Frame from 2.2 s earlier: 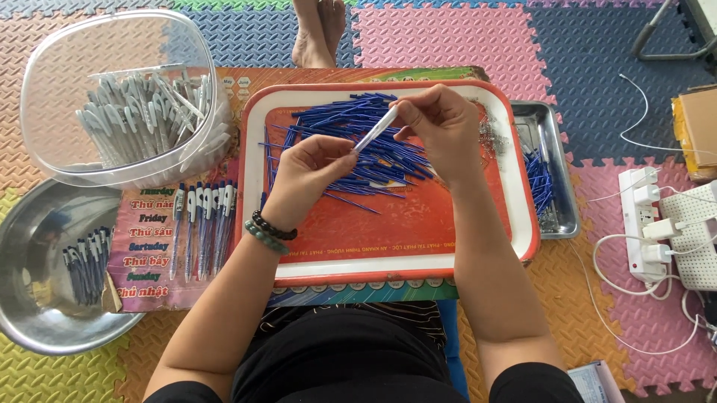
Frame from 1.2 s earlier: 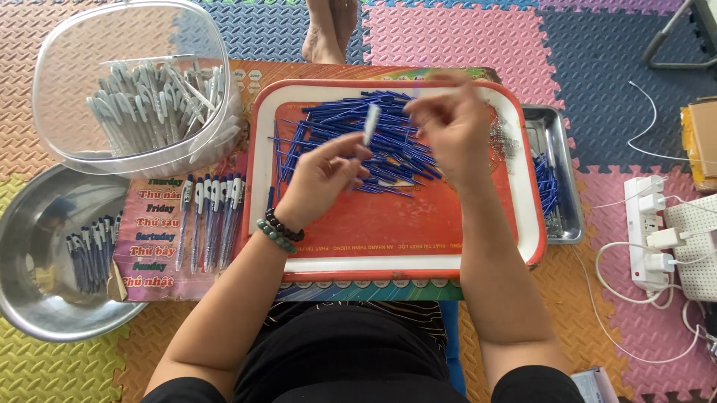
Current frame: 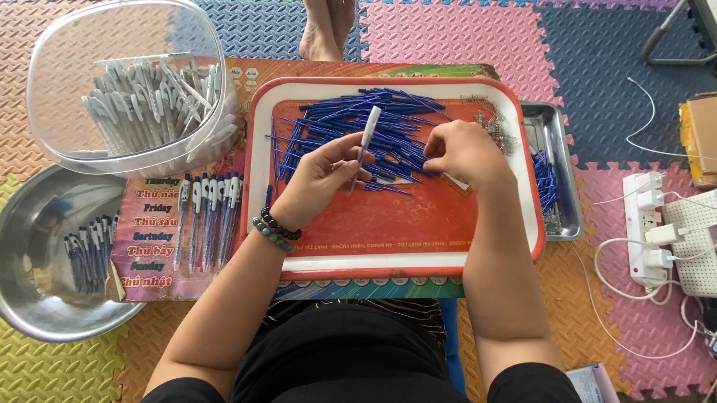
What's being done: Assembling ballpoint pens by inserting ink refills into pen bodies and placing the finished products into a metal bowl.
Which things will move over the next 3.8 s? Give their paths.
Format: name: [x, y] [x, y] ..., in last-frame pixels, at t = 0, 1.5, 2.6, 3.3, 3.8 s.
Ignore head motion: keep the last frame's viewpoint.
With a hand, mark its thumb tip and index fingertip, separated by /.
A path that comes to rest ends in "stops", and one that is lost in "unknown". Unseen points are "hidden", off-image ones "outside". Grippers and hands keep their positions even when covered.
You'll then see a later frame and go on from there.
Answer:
clear pen body with white clip: [363, 148] [374, 162] [374, 160] [374, 163] [323, 146]
left hand: [352, 162]/[363, 132] [361, 176]/[377, 148] [360, 177]/[374, 149] [360, 179]/[373, 151] [312, 171]/[319, 134]
right hand: [428, 169]/[427, 157] [410, 106]/[411, 90] [400, 119]/[405, 126] [400, 124]/[399, 123] [470, 122]/[471, 121]

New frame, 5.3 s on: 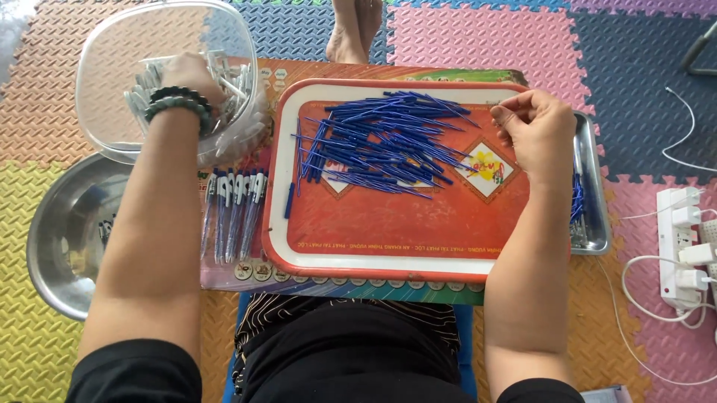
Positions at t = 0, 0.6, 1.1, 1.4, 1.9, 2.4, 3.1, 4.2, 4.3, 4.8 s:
clear pen body with white clip: hidden [403, 159] [399, 161] [394, 158] [381, 149] [390, 162] [392, 161] [377, 142] [377, 144] [384, 154]
thin blue ink refill: hidden hidden hidden hidden hidden [467, 85] [420, 112] hidden hidden hidden
left hand: [212, 95]/[199, 87] [387, 184]/[404, 151] [386, 184]/[400, 152] [383, 180]/[394, 146] [377, 167]/[384, 137] [383, 179]/[395, 148] [384, 180]/[395, 146] [374, 157]/[376, 129] [373, 160]/[376, 130] [377, 169]/[386, 140]
right hand: [493, 112]/[500, 109] [453, 99]/[463, 94] [421, 118]/[431, 110] [421, 114]/[424, 114] [453, 142]/[452, 141] [461, 102]/[479, 66] [422, 118]/[440, 80] [408, 149]/[413, 146] [408, 146]/[413, 143] [418, 112]/[423, 78]

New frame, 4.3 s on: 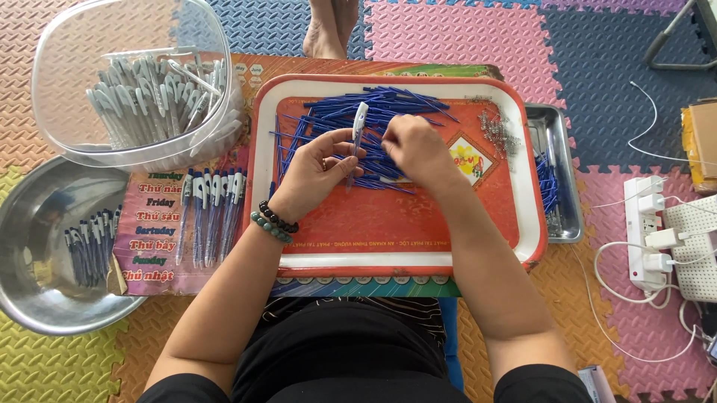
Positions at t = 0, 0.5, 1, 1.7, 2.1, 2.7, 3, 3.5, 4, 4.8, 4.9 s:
clear pen body with white clip: [355, 143] [363, 153] [363, 154] [372, 164] [371, 161] [370, 161] [371, 163] [372, 165] [374, 167] [250, 161] [218, 188]
short blue pen plunger: hidden [400, 105] [395, 119] [401, 118] [397, 120] [395, 125] hidden hidden hidden hidden hidden
left hand: [352, 159]/[354, 130] [356, 169]/[365, 140] [355, 170]/[365, 142] [363, 178]/[375, 150] [362, 175]/[373, 146] [361, 176]/[371, 149] [362, 178]/[372, 150] [363, 181]/[375, 154] [365, 183]/[378, 157] [253, 183]/[253, 158] [221, 206]/[217, 186]
right hand: [386, 145]/[390, 143] [396, 112]/[399, 78] [402, 118]/[396, 118] [408, 109]/[407, 98] [403, 111]/[399, 108] [394, 120]/[399, 128] [394, 121]/[402, 134] [396, 119]/[398, 138] [399, 116]/[410, 151] [487, 119]/[488, 118] [480, 119]/[487, 116]

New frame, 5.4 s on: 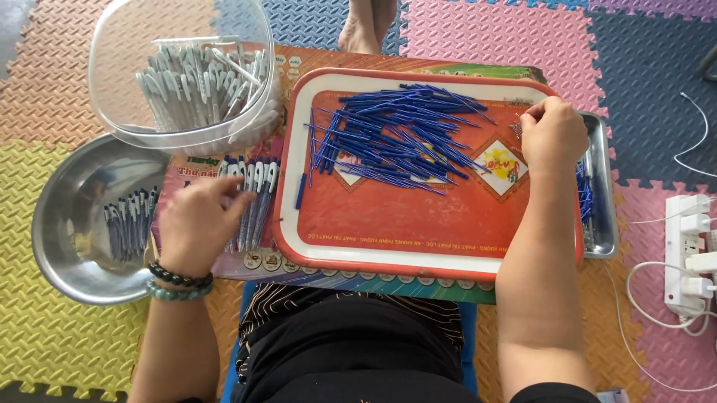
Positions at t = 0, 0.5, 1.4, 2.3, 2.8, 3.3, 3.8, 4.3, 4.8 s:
clear pen body with white clip: hidden hidden outside [411, 142] [383, 108] [360, 91] [372, 102] [396, 131] [398, 132]
left hand: [251, 193]/[243, 183] [217, 88]/[180, 76] [285, 51]/[282, 9] [399, 165]/[408, 142] [382, 134]/[386, 113] [365, 116]/[364, 97] [375, 128]/[373, 108] [386, 152]/[395, 133] [387, 152]/[395, 133]
right hand: [528, 121]/[530, 118] [522, 123]/[523, 116] [516, 110]/[510, 103] [445, 97]/[455, 93] [421, 129]/[420, 127] [396, 129]/[398, 131] [411, 135]/[415, 131] [474, 73]/[518, 30] [480, 71]/[526, 28]

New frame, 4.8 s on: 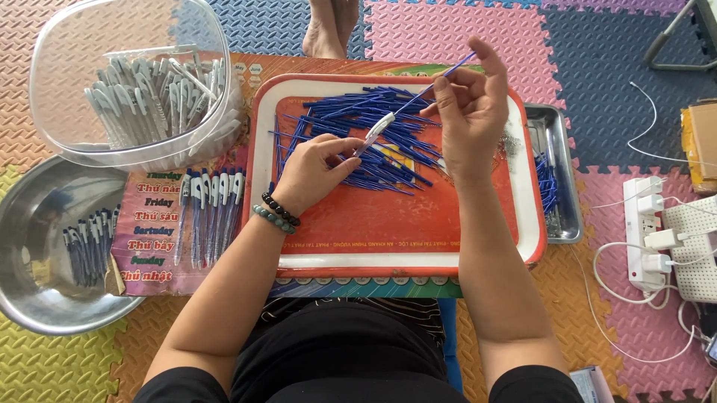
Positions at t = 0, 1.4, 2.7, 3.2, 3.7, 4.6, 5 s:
clear pen body with white clip: [365, 143] [369, 145] [369, 143] [367, 143] [366, 144] [185, 201] [173, 215]
short blue pen plunger: hidden [425, 90] [404, 110] hidden hidden hidden hidden
left hand: [356, 163]/[363, 144] [358, 167]/[365, 147] [356, 160]/[363, 140] [355, 159]/[363, 141] [353, 157]/[360, 141] [182, 229]/[186, 203] [171, 235]/[166, 213]
right hand: [438, 82]/[476, 42] [422, 98]/[438, 68] [409, 105]/[407, 101] [400, 110]/[402, 117] [401, 114]/[401, 122] [468, 170]/[475, 159] [479, 152]/[485, 151]

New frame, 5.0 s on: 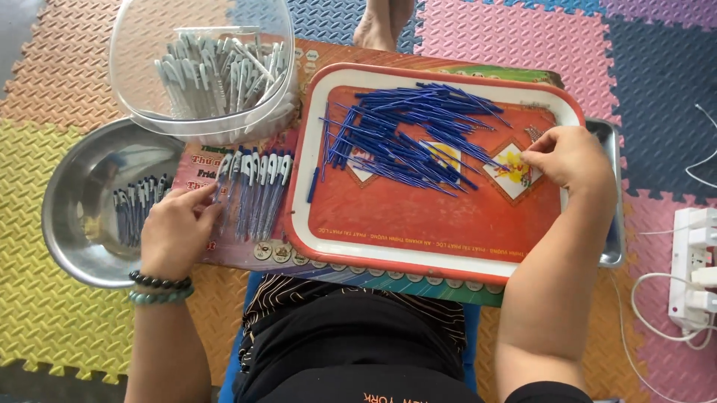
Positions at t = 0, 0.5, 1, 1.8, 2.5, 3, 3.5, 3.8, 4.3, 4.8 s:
clear pen body with white clip: hidden hidden [221, 29] [422, 146] [404, 139] [413, 144] [417, 150] [415, 146] [404, 138] [416, 149]
thin blue ink refill: hidden hidden hidden hidden [427, 153] [482, 96] [475, 95] hidden hidden hidden
short blue pen plunger: [465, 179] [465, 179] [465, 179] [465, 179] [465, 179] [465, 179] [465, 179] [465, 179] [462, 182] [481, 102]
left hand: [217, 208]/[213, 188] [212, 75]/[214, 72] [228, 47]/[215, 34] [418, 161]/[426, 128] [407, 149]/[410, 116] [410, 162]/[417, 126] [412, 167]/[423, 132] [412, 159]/[420, 127] [407, 148]/[409, 119] [412, 167]/[422, 138]
right hand: [529, 159]/[535, 158] [518, 142]/[518, 133] [508, 118]/[509, 109] [448, 114]/[459, 108] [443, 152]/[445, 152] [478, 94]/[515, 61] [479, 93]/[510, 61] [446, 114]/[446, 108] [466, 189]/[459, 177] [465, 114]/[488, 80]

